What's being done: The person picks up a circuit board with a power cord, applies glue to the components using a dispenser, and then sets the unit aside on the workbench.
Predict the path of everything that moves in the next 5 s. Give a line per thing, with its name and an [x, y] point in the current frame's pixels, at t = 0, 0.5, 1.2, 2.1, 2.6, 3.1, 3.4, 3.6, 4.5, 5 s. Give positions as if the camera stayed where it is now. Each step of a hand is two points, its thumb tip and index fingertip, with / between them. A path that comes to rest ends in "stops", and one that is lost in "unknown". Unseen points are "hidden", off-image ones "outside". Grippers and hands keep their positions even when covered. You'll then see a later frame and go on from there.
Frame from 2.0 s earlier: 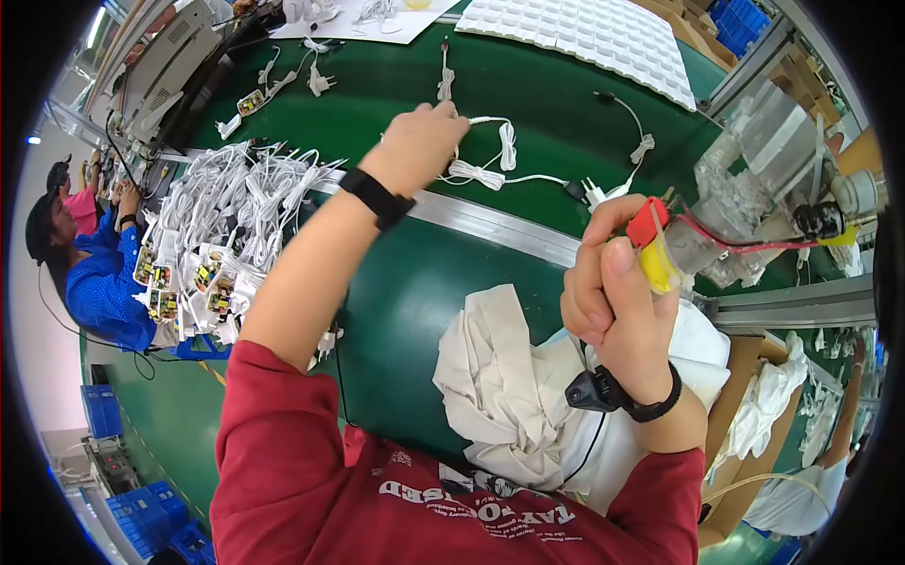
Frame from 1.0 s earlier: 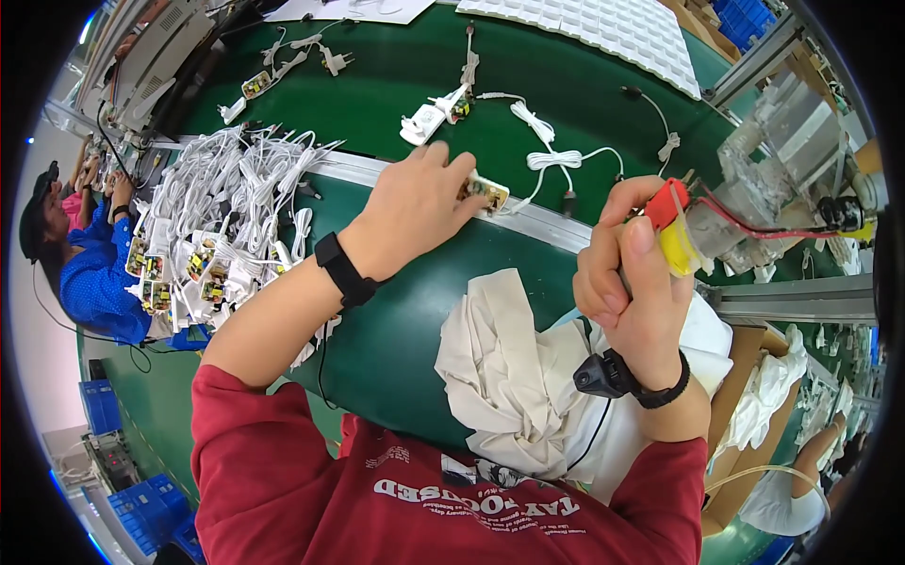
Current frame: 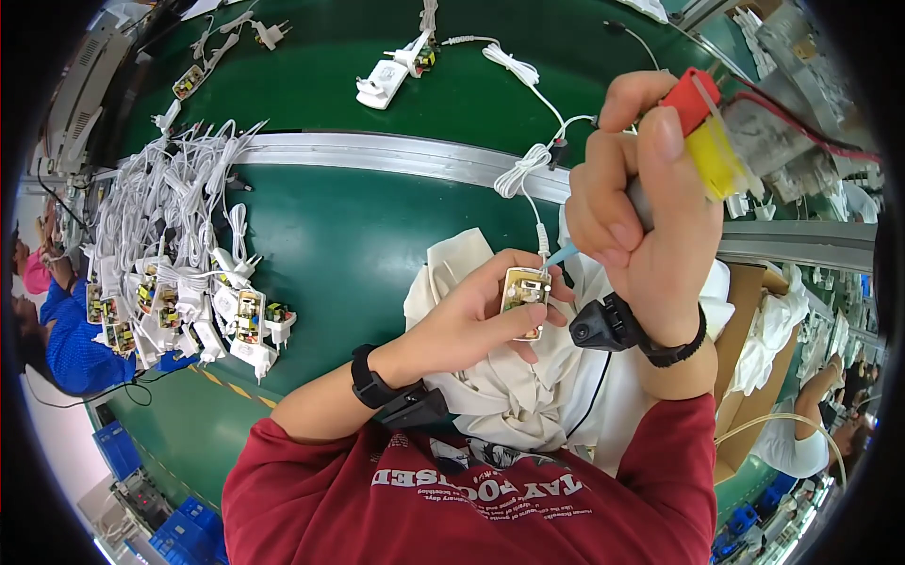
glue dispenser with red switch and blue nozzle: [711, 155] [707, 177] [697, 219] [690, 231] [703, 205] [690, 215] [696, 219] [707, 214] [698, 202] [740, 183]
open white power adapter with cord: [525, 301] [521, 306] [505, 279] [517, 283] [520, 280] [748, 165] hidden hidden [810, 195] hidden
white power adapter with loose circuit board and cord: [383, 82] [383, 82] [383, 82] [383, 82] [383, 82] hidden hidden hidden hidden [515, 91]
left hand: [543, 309]/[553, 271] [537, 317]/[552, 272] [509, 273]/[532, 239] [506, 261]/[543, 241] [506, 255]/[540, 236] [643, 92]/[655, 93] [731, 60]/[737, 60] [696, 136]/[695, 117] [584, 36]/[563, 20] outside
right hand: [673, 90]/[607, 102] [665, 106]/[614, 137] [660, 173]/[602, 178] [656, 183]/[603, 199] [671, 152]/[582, 135] [647, 177]/[600, 153] [651, 200]/[607, 184] [670, 189]/[622, 178] [669, 148]/[626, 141] [679, 132]/[639, 132]

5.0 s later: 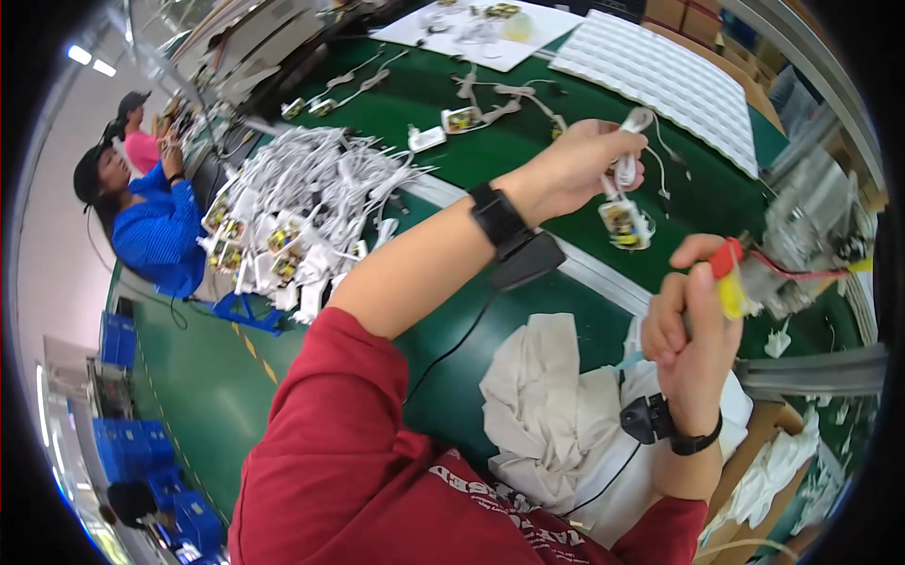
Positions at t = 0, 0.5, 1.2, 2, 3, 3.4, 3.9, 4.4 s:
glue dispenser with red switch and blue nozzle: [733, 291] [723, 282] [711, 286] [709, 287] [711, 288] [714, 280] [719, 283] [710, 280]
white power adapter with loose circuit board and cord: [624, 222] [188, 290] [249, 294] hidden hidden hidden hidden hidden
pair of open white power adapters with cords: [455, 123] [455, 123] [455, 123] [500, 134] [538, 165] [402, 113] [203, 187] hidden
left hand: [640, 142]/[638, 150] [141, 192]/[164, 172] [288, 176]/[284, 150] [507, 138]/[504, 127] [548, 163]/[543, 157] [395, 54]/[431, 64] [195, 161]/[204, 152] [297, 145]/[319, 118]
right hand: [701, 259]/[683, 259] [700, 251]/[675, 254] [683, 254]/[662, 259] [677, 255]/[659, 259] [677, 257]/[663, 259] [686, 248]/[666, 253] [696, 253]/[673, 259] [685, 249]/[660, 256]

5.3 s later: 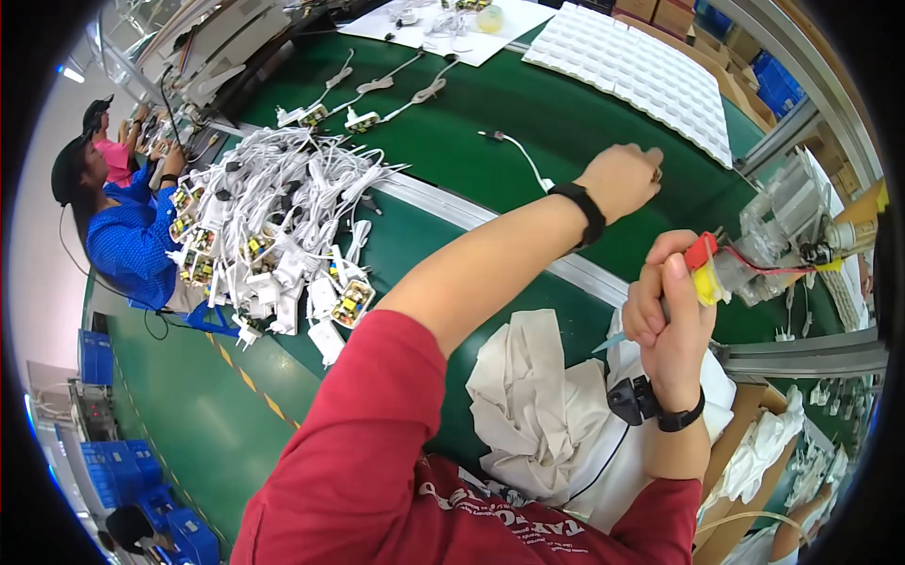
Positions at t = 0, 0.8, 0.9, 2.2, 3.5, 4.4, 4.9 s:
glue dispenser with red switch and blue nozzle: [706, 281] [706, 279] [705, 277] [721, 265] [704, 287] [709, 280] [715, 277]
open white power adapter with cord: [655, 172] [593, 163] [603, 129] [596, 331] [592, 306] [638, 210] [638, 210]
open white power adapter with cord: [362, 120] [362, 120] [362, 120] [362, 120] [362, 120] [362, 120] [567, 205]
left hand: [649, 184]/[647, 176] [587, 171]/[576, 170] [593, 135]/[588, 139] [593, 359]/[615, 331] [588, 326]/[611, 310] [599, 196]/[599, 176] [570, 201]/[571, 197]
right hand: [677, 251]/[656, 257] [677, 248]/[657, 254] [677, 247]/[656, 253] [704, 225]/[683, 247] [688, 249]/[663, 267] [682, 245]/[658, 245] [680, 248]/[666, 246]

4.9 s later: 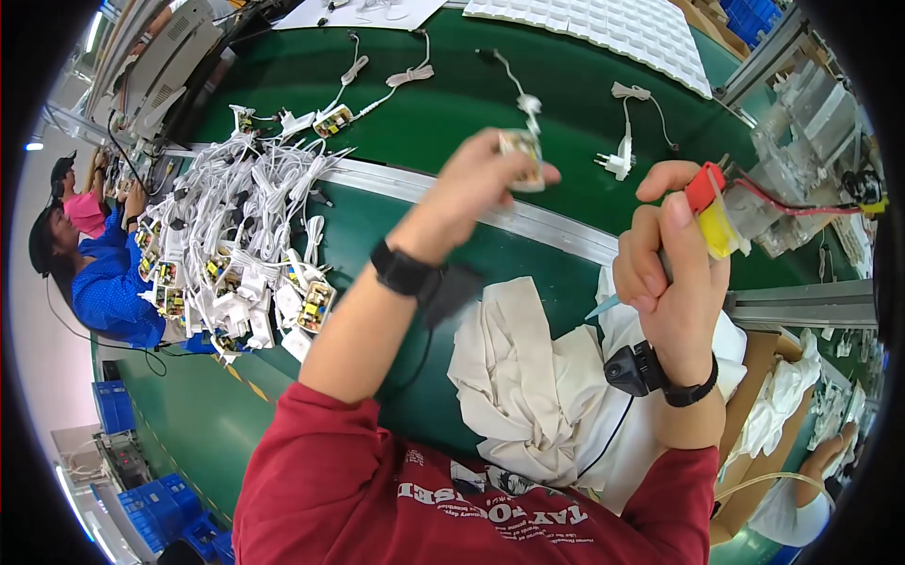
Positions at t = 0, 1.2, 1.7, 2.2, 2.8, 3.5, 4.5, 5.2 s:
glue dispenser with red switch and blue nozzle: [717, 227] [721, 223] [707, 240] [689, 255] [718, 242] [693, 240] [707, 222] [692, 249]
open white power adapter with cord: [520, 158] [563, 291] [551, 281] [556, 285] [581, 227] [606, 177] stops
open white power adapter with cord: [332, 121] [332, 121] [332, 121] [332, 121] [332, 121] [429, 126] [566, 320] [554, 300]
left hand: [530, 153]/[533, 148] [569, 316]/[586, 283] [561, 297]/[578, 270] [565, 297]/[590, 278] [614, 245]/[619, 221] [424, 134]/[418, 114] [570, 343]/[590, 300] [558, 307]/[576, 275]
right hand: [666, 193]/[648, 192] [685, 171]/[657, 191] [675, 192]/[644, 207] [661, 222]/[628, 221] [693, 198]/[646, 194] [650, 201]/[625, 204] [668, 182]/[643, 191] [661, 219]/[637, 223]

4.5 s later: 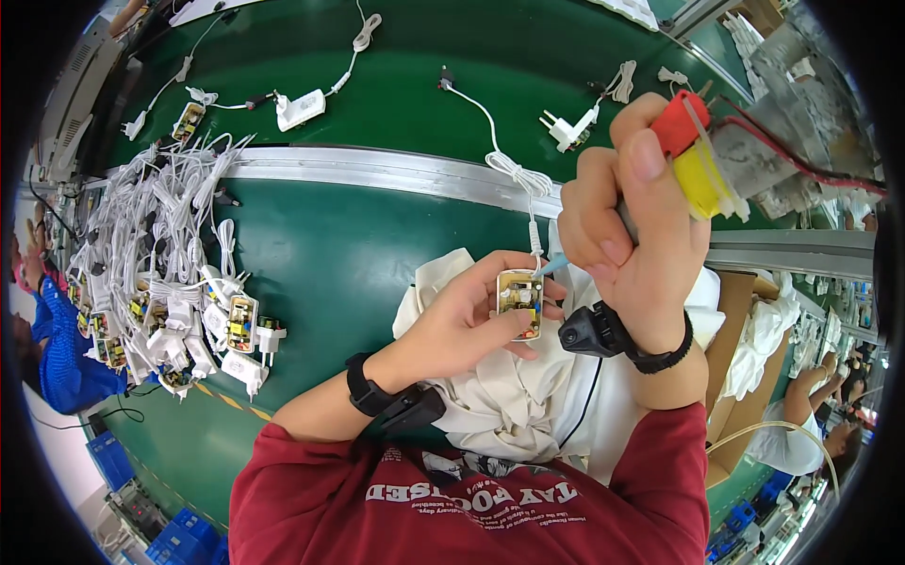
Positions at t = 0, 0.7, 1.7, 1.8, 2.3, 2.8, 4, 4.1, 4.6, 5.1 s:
glue dispenser with red switch and blue nozzle: [700, 179] [689, 220] [688, 228] [701, 214] [691, 201] hidden [693, 181] [693, 177] [729, 156] [703, 183]
open white power adapter with cord: [519, 304] [501, 280] [515, 283] [518, 280] [530, 262] [579, 187] stops
open white power adapter with cord: [300, 109] [300, 109] [300, 109] [300, 109] [300, 109] [300, 109] [300, 109] [470, 127] [506, 266] [517, 306]
left hand: [528, 318]/[545, 265] [507, 280]/[524, 238] [511, 281]/[534, 236] [518, 280]/[535, 234] [528, 126]/[522, 103] outside [480, 89]/[480, 74] [471, 102]/[471, 80] [503, 229]/[521, 217] [532, 316]/[546, 264]
right hand: [645, 126]/[607, 137] [647, 181]/[604, 182] [644, 187]/[577, 174] [667, 155]/[583, 137] [645, 150]/[580, 128] unknown

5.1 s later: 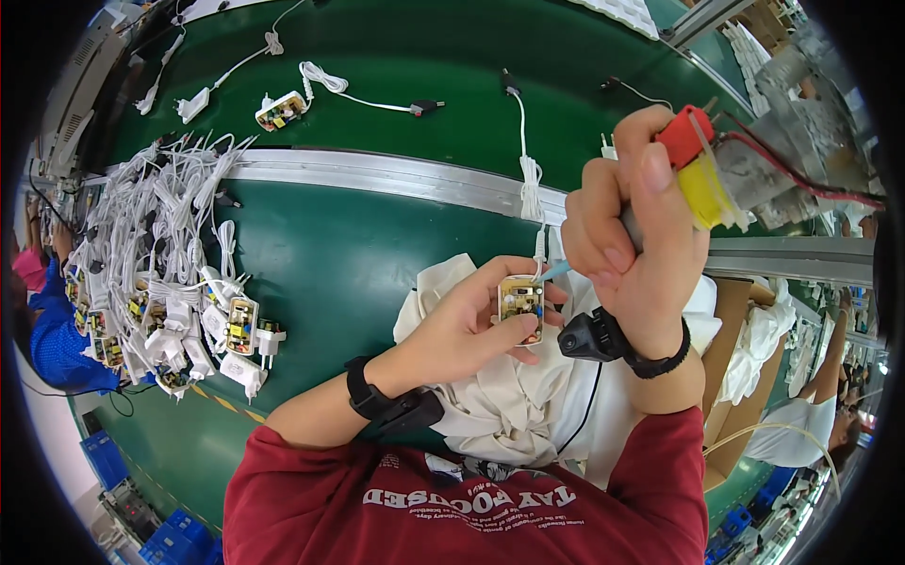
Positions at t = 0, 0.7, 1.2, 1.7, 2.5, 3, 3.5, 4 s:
glue dispenser with red switch and blue nozzle: [703, 191] [713, 216] [701, 223] [681, 243] [699, 216] [687, 217] [711, 181] [698, 200]
open white power adapter with cord: [520, 309] [503, 285] [498, 282] [503, 291] [545, 197] [574, 124] stops
open white power adapter with cord: [281, 110] [281, 110] [281, 110] [281, 110] [281, 110] [368, 111] [508, 316] [510, 317]
left hand: [532, 320]/[546, 269] [516, 289]/[528, 249] [509, 277]/[526, 243] [507, 268]/[538, 246] [614, 145]/[623, 91] [385, 125]/[374, 98] [517, 305]/[527, 272] [523, 324]/[542, 283]
right hand: [636, 152]/[619, 154] [677, 149]/[630, 175] [662, 155]/[614, 181] [639, 198]/[604, 210] [673, 165]/[599, 150] [636, 166]/[584, 162] [652, 139]/[615, 133] [649, 145]/[621, 175]

